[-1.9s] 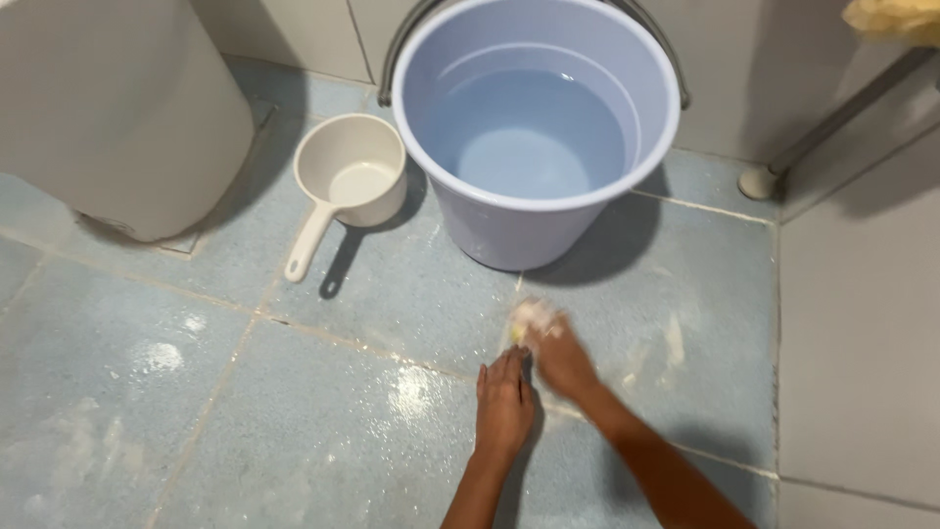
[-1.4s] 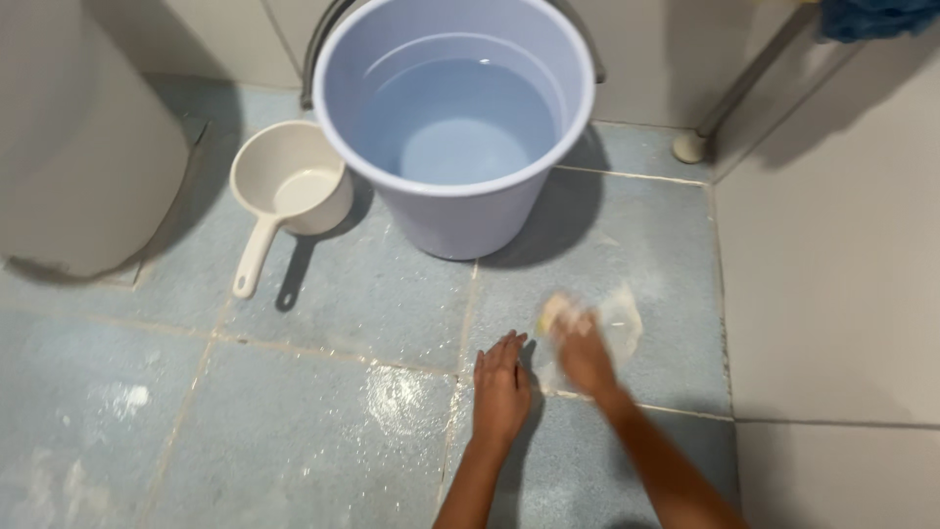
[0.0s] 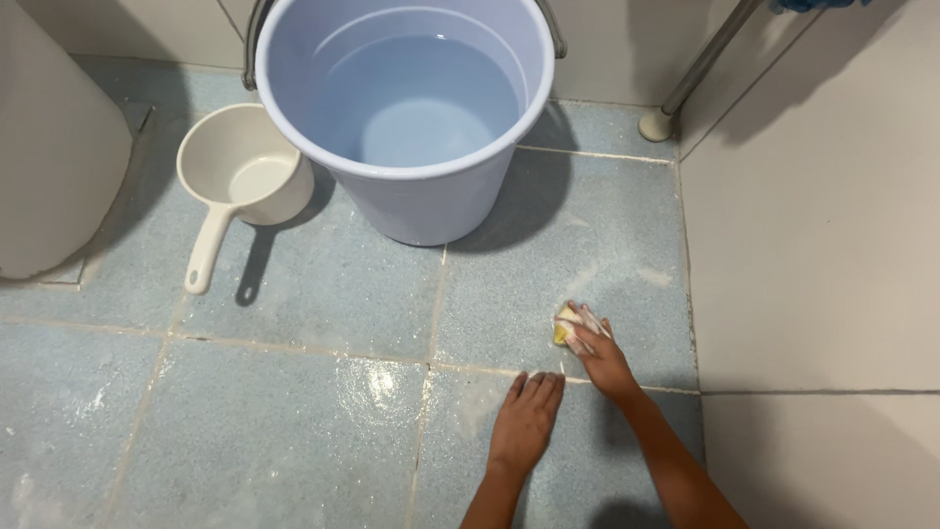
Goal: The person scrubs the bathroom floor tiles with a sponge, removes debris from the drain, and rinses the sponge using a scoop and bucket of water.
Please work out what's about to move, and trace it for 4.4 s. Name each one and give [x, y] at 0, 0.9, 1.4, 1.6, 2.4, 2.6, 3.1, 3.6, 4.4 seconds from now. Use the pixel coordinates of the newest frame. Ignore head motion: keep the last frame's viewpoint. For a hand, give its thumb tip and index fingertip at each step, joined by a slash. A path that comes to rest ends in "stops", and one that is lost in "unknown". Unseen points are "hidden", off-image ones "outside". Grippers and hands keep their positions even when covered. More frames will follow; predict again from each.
yellow and green sponge: [570, 326] [567, 322] [568, 322] [569, 320] [474, 373] [426, 412] [357, 470] [275, 480] [42, 417]
left hand: [541, 406]/[560, 374] [529, 414]/[544, 379] [554, 406]/[553, 370] [534, 408]/[531, 371] [413, 427]/[401, 389] [391, 437]/[379, 397] [320, 476]/[296, 442] [285, 513]/[227, 495] outside/[9, 388]
right hand: [569, 338]/[560, 323] [565, 335]/[553, 318] [564, 336]/[553, 317] [567, 332]/[553, 316] [473, 387]/[453, 364] [443, 425]/[419, 408] [375, 472]/[356, 468] [289, 480]/[280, 476] [28, 410]/[44, 400]

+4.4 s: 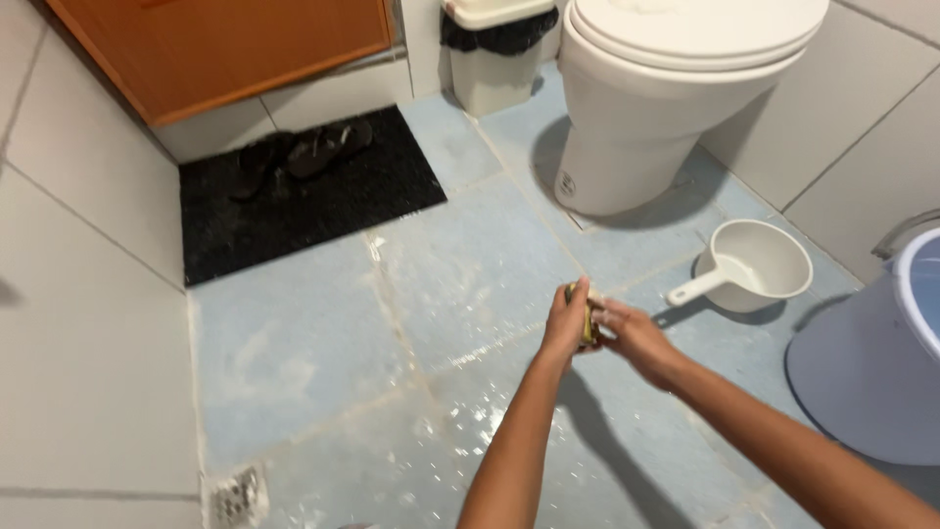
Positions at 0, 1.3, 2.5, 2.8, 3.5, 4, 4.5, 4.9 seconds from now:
yellow and green sponge: [589, 317] [477, 199] [482, 131] [458, 141] [442, 119] [420, 99] [427, 97] [428, 109]
left hand: [584, 280]/[584, 290] [468, 172]/[476, 186] [471, 132]/[479, 137] [451, 140]/[467, 132] [433, 123]/[444, 116] [413, 100]/[428, 98] [419, 95]/[434, 95] [417, 107]/[434, 106]
right hand: [598, 312]/[584, 308] [465, 186]/[471, 185] [466, 122]/[501, 125] [445, 133]/[474, 137] [440, 146]/[456, 137] [438, 135]/[453, 129] [434, 116]/[458, 111] [427, 114]/[451, 103]

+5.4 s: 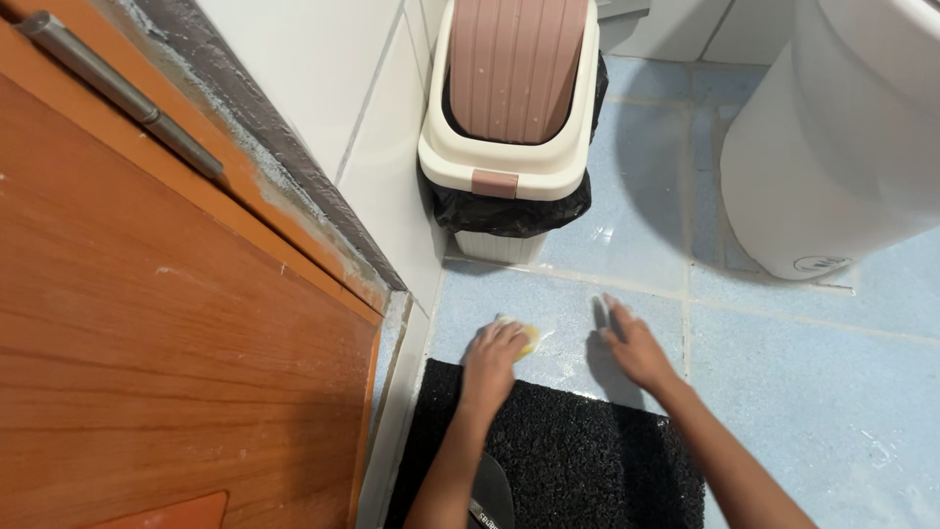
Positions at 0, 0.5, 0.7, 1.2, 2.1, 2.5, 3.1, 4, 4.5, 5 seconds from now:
yellow and green sponge: [519, 336] [611, 359] [613, 375] [650, 382] [623, 362] [610, 348] [599, 294] [590, 254] [615, 286] [675, 316]
left hand: [498, 350]/[519, 334] [593, 361]/[602, 352] [596, 373]/[617, 365] [618, 383]/[650, 375] [617, 373]/[631, 343] [571, 343]/[566, 293] [565, 348]/[572, 293] [567, 352]/[567, 295] [560, 334]/[566, 293] [557, 323]/[564, 286]
right hand: [601, 331]/[606, 294] [649, 344]/[657, 320] [678, 370]/[679, 345] [670, 398]/[672, 369] [615, 391]/[621, 360] [643, 383]/[611, 328] [625, 315]/[596, 286] [600, 276]/[585, 244] [619, 301]/[611, 285] [679, 336]/[677, 320]

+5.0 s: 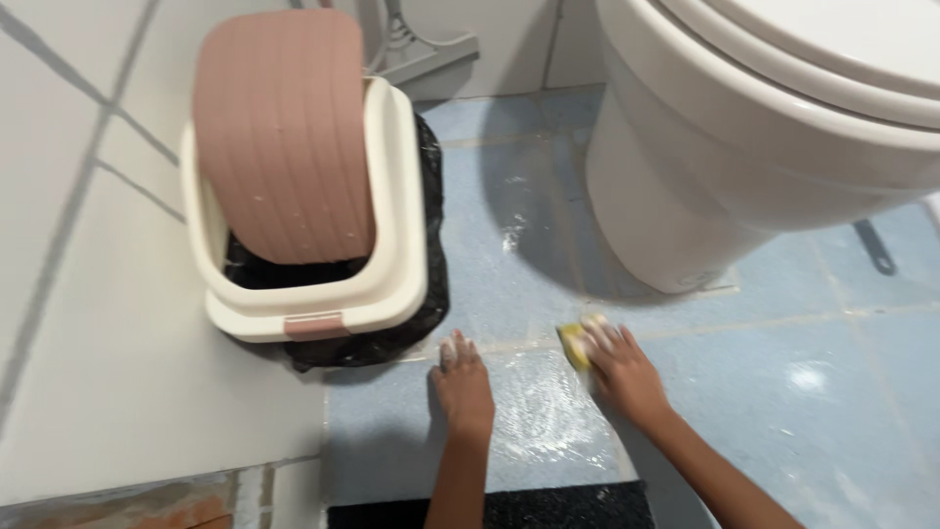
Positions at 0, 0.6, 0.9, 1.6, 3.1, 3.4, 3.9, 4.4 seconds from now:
yellow and green sponge: [582, 341] [733, 328] [624, 326] [636, 408] [899, 416] [938, 377] outside outside
left hand: [470, 384]/[468, 341] [468, 391]/[459, 335] [466, 402]/[458, 338] [456, 388]/[449, 349] [775, 364]/[770, 364] [867, 337]/[853, 337] outside [843, 232]/[808, 241]
right hand: [591, 360]/[585, 344] [717, 343]/[723, 333] [638, 345]/[632, 332] [683, 415]/[687, 410] [917, 405]/[900, 414] outside/[934, 369] outside outside

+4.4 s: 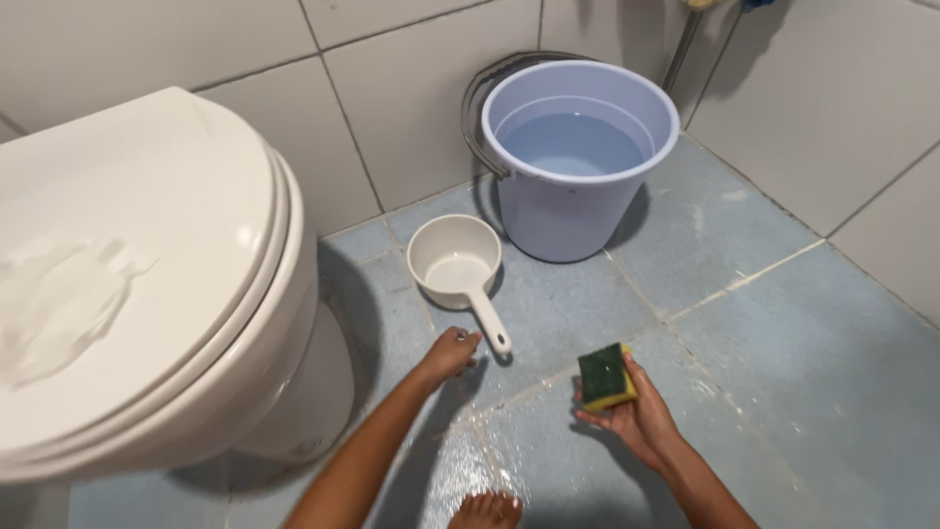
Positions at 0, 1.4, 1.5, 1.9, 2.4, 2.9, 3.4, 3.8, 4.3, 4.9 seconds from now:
yellow and green sponge: [605, 378] [628, 345] [615, 351] [591, 350] [592, 360] [618, 347] [623, 350] [653, 311] [671, 279] [663, 313]
white plastic water scoop: [455, 262] [506, 300] [522, 294] [585, 265] [590, 254] [627, 117] [571, 123] [604, 135] [613, 79] [677, 184]
left hand: [478, 331]/[471, 338] [507, 340]/[513, 357] [513, 343]/[511, 354] [534, 345]/[519, 331] [556, 329]/[537, 318] [581, 211]/[566, 195] [550, 161]/[551, 160] [582, 156]/[567, 165] [593, 111]/[573, 133] [625, 249]/[600, 261]
right hand: [628, 358]/[589, 363] [644, 320]/[618, 321] [631, 332]/[606, 331] [609, 329]/[578, 326] [595, 330]/[589, 329] [629, 320]/[603, 338] [637, 326]/[608, 337] [678, 289]/[643, 286] [706, 267]/[670, 256] [698, 303]/[664, 290]

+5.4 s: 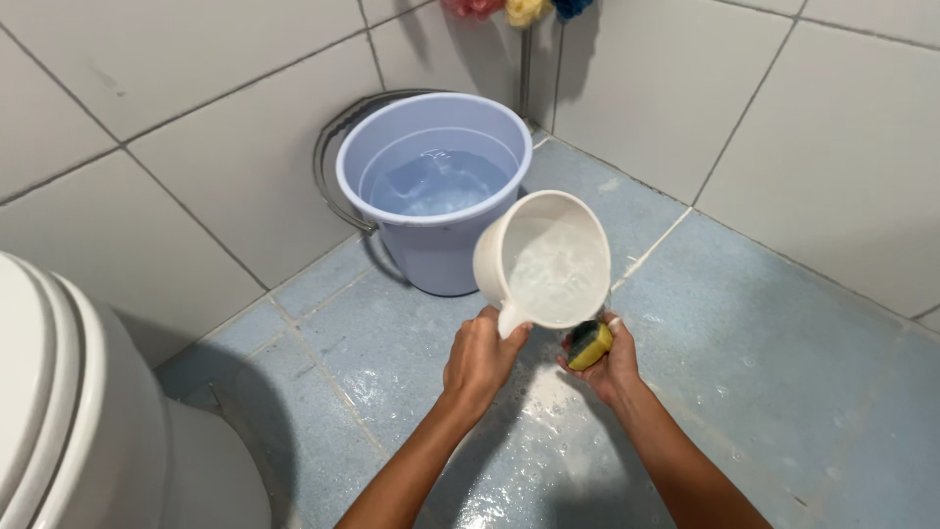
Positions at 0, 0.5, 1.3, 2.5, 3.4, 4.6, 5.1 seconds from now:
yellow and green sponge: [587, 345] [595, 341] [595, 353] [589, 342] [586, 360] [677, 333] [682, 156]
white plastic water scoop: [545, 260] [553, 260] [546, 261] [550, 276] [579, 247] [571, 355] [620, 249]
left hand: [526, 330]/[507, 323] [531, 329]/[510, 320] [526, 330]/[502, 318] [522, 346]/[499, 332] [525, 335]/[508, 329] [548, 405]/[533, 412] [593, 288]/[579, 302]
right hand: [607, 318]/[581, 320] [595, 320]/[581, 319] [599, 325]/[593, 314] [587, 329]/[575, 325] [592, 331]/[575, 337] [689, 298]/[677, 315] [663, 145]/[668, 152]

